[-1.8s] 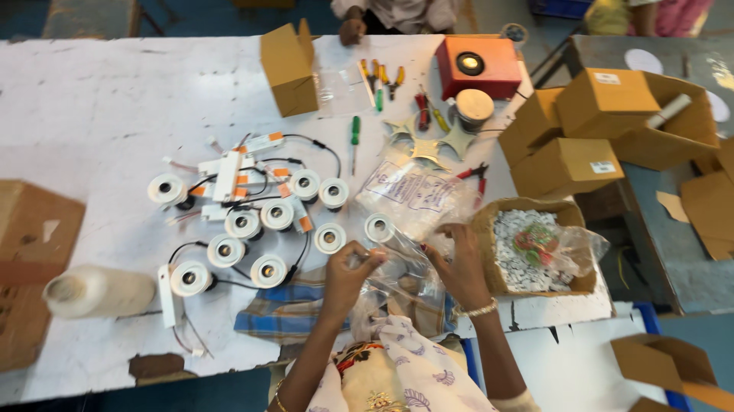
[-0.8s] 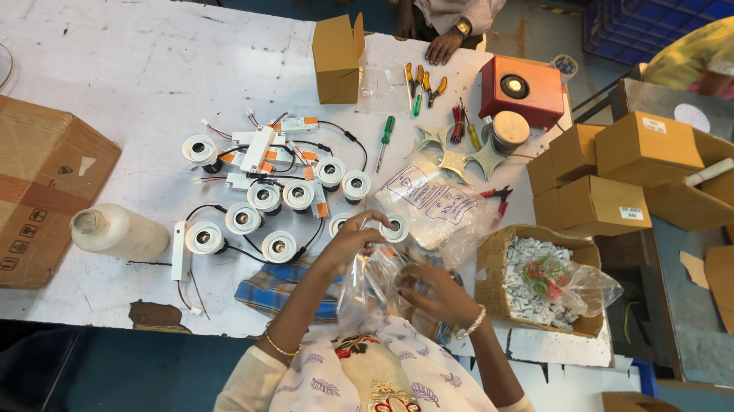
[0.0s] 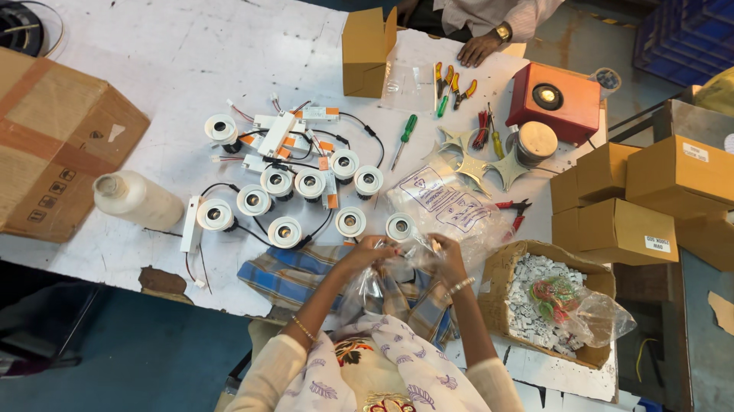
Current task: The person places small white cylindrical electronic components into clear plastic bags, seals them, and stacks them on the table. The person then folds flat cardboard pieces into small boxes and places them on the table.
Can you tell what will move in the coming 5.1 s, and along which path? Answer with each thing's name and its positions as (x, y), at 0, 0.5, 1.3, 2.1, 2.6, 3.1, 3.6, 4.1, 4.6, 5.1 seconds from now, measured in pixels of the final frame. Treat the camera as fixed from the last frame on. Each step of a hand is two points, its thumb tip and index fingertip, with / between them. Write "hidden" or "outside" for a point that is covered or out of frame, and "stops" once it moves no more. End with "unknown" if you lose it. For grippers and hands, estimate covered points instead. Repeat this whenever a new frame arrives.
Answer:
clear plastic bag: (409, 259) (400, 230) (398, 238) (398, 230) (403, 245) hidden hidden hidden (396, 245) (396, 245)
clear plastic bag: hidden hidden hidden hidden hidden (396, 265) (398, 278) (391, 261) (386, 228) (353, 224)
clear plastic bag: (365, 292) (380, 279) (387, 292) (400, 285) (390, 287) (378, 299) (368, 333) (351, 323) (341, 311) (326, 307)
left hand: (391, 250)/(393, 251) (384, 213)/(378, 216) (383, 241)/(382, 229) (406, 250)/(397, 245) (385, 229)/(393, 235) (363, 239)/(371, 253) (404, 270)/(391, 259) (341, 249)/(349, 259) (334, 254)/(335, 251) (335, 254)/(327, 250)
right hand: (428, 253)/(427, 239) (409, 211)/(411, 220) (397, 244)/(400, 230) (415, 236)/(415, 245) (407, 263)/(407, 245) (419, 247)/(416, 248) (409, 263)/(408, 261) (431, 241)/(430, 235) (422, 210)/(428, 203) (383, 218)/(385, 210)

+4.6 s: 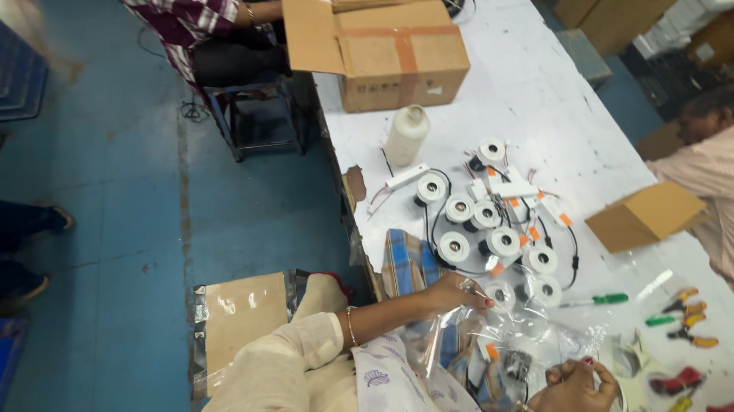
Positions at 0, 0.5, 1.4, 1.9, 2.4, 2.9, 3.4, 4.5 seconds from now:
white round downlight: (499, 295) (499, 295) (499, 295) (499, 295) (499, 295) (485, 298) (482, 296) (499, 332)
clear plastic bag: (539, 338) (516, 304) (463, 299) (497, 350) (492, 308) (482, 302) (479, 299) (499, 336)
clear plastic bag: (442, 341) (440, 326) (420, 308) (409, 321) (427, 308) hidden hidden (464, 324)
left hand: (487, 306)/(485, 304) (495, 307)/(483, 296) (488, 271)/(484, 280) (482, 310)/(473, 318) (481, 282)/(477, 279) (466, 286)/(464, 279) (458, 301)/(477, 282) (493, 267)/(497, 280)
right hand: (579, 364)/(593, 366) (537, 328)/(541, 326) (460, 325)/(467, 319) (526, 343)/(524, 326) (502, 311)/(504, 311) (484, 302)/(497, 299) (462, 298)/(480, 296) (481, 341)/(491, 328)

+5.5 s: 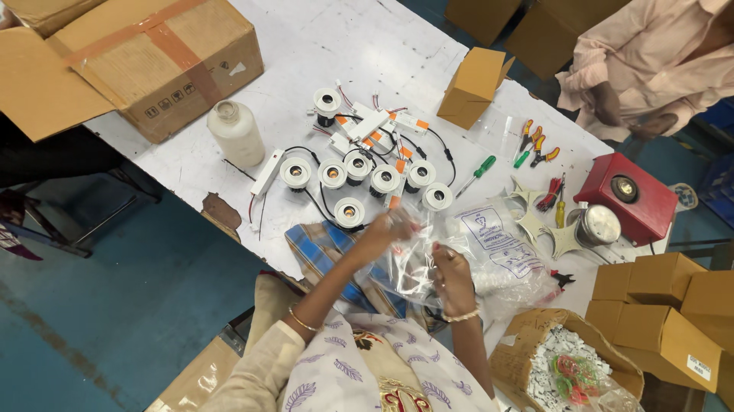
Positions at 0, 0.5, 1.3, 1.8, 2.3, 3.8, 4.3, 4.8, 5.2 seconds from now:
clear plastic bag: (415, 252) (456, 234) (420, 259) (420, 260) (408, 258) (410, 271) (416, 253) (404, 258) (395, 240)
clear plastic bag: (390, 263) (304, 231) hidden hidden (385, 286) (372, 292) (378, 286) (397, 289) (344, 280)
left hand: (413, 230)/(415, 230) (302, 197)/(306, 180) (432, 271)/(422, 242) (409, 265)/(418, 247) (400, 235)/(394, 238) (397, 245)/(398, 250) (395, 229)/(391, 241) (416, 260)/(408, 249) (369, 235)/(367, 227)
right hand: (436, 249)/(430, 256) (467, 251)/(464, 256) (433, 250)/(428, 240) (437, 240)/(425, 233) (428, 239)/(424, 228) (425, 249)/(422, 250) (438, 242)/(445, 230) (413, 254)/(409, 253) (426, 242)/(429, 243)

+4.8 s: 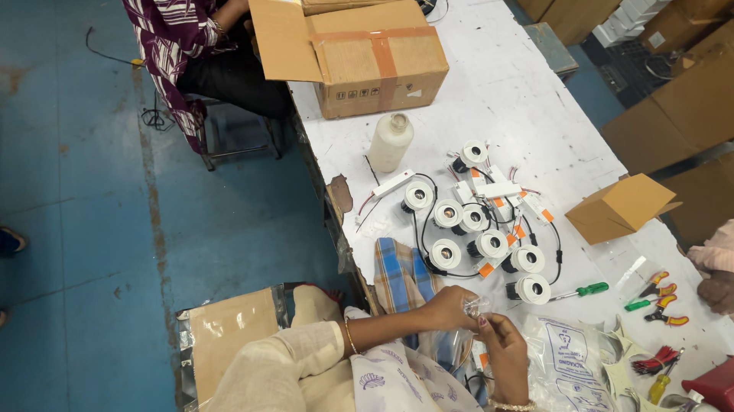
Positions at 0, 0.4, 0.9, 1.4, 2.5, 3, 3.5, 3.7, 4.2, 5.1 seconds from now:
white round downlight: (445, 254) (445, 254) (445, 254) (445, 254) (431, 242) (454, 275) (477, 298) (480, 294) stops
clear plastic bag: (473, 320) (473, 302) (437, 321) (427, 305) (428, 256) (447, 284) (471, 304) (476, 300) stops
clear plastic bag: (450, 343) (409, 306) (400, 301) (397, 267) hidden hidden (430, 310) (434, 300) (441, 283) (439, 210)
left hand: (483, 329)/(478, 314) (454, 281)/(454, 274) (444, 285)/(456, 275) (425, 227)/(418, 239) (413, 233)/(430, 216) (434, 272)/(449, 251) (460, 307)/(469, 304) (463, 286)/(465, 285) (465, 234)/(472, 245) (433, 179)/(436, 187)
right hand: (484, 322)/(479, 319) (500, 320)/(501, 322) (443, 336)/(437, 329) (453, 295)/(442, 288) (435, 261)/(454, 243) (450, 276)/(448, 283) (478, 312)/(490, 318) (482, 304)/(495, 307) (453, 285)/(446, 279) (467, 241)/(470, 233)

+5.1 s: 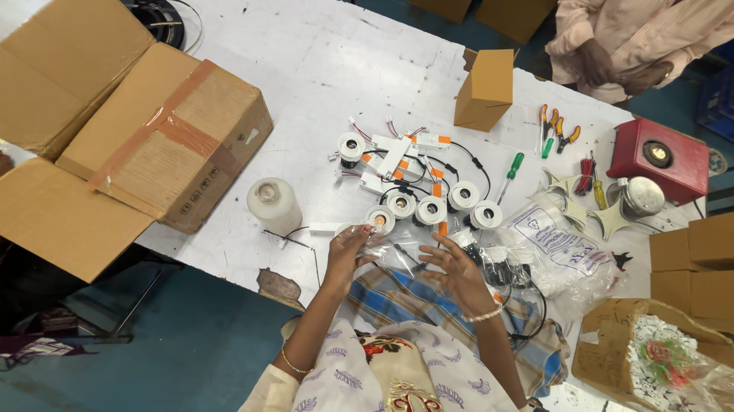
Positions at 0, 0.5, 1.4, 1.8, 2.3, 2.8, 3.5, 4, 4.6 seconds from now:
white round downlight: (353, 233) (353, 233) (353, 233) (353, 233) (353, 233) (353, 233) (361, 240) (346, 243) (440, 265)
clear plastic bag: (396, 250) (412, 261) (432, 305) (381, 300) (351, 285) (375, 254) (369, 247) (347, 250) (436, 270)
left hand: (366, 229)/(373, 228) (382, 250)/(367, 234) (421, 292)/(417, 302) (376, 272)/(373, 281) (312, 241)/(314, 252) (337, 232)/(338, 231) (342, 222)/(340, 214) (340, 256)/(345, 231) (456, 298)/(454, 282)
right hand: (444, 261)/(436, 241) (459, 270)/(457, 272) (463, 291)/(469, 292) (399, 317)/(393, 306) (370, 272)/(363, 263) (380, 247)/(376, 239) (362, 247)/(366, 238) (339, 258)/(348, 235) (455, 280)/(443, 287)

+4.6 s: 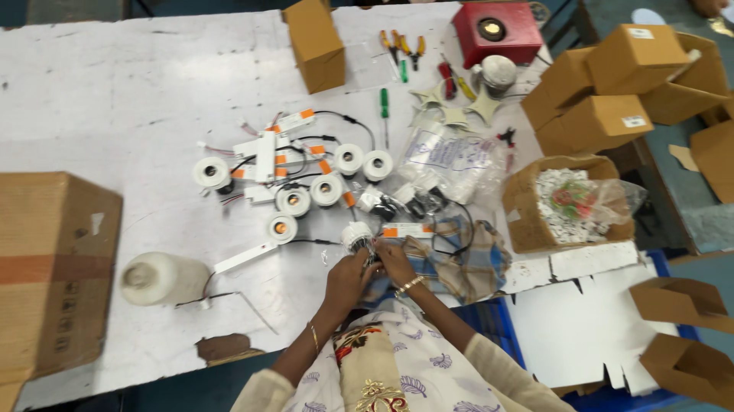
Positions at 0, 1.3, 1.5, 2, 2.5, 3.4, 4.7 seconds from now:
bunch of clear plastic bags: hidden (470, 169) (477, 170) (501, 167) (487, 213) (424, 207) (332, 250)
left hand: (376, 267)/(367, 254) (378, 288)/(367, 276) (387, 278)/(380, 265) (390, 275)/(384, 261) (441, 222)/(443, 209) (283, 263)/(287, 258) (298, 268)/(301, 268)
right hand: (376, 244)/(370, 256) (490, 158)/(488, 153) (491, 159)/(491, 155) (524, 164)/(525, 163) (533, 186)/(529, 180) (450, 193)/(446, 192) (370, 211)/(367, 207)

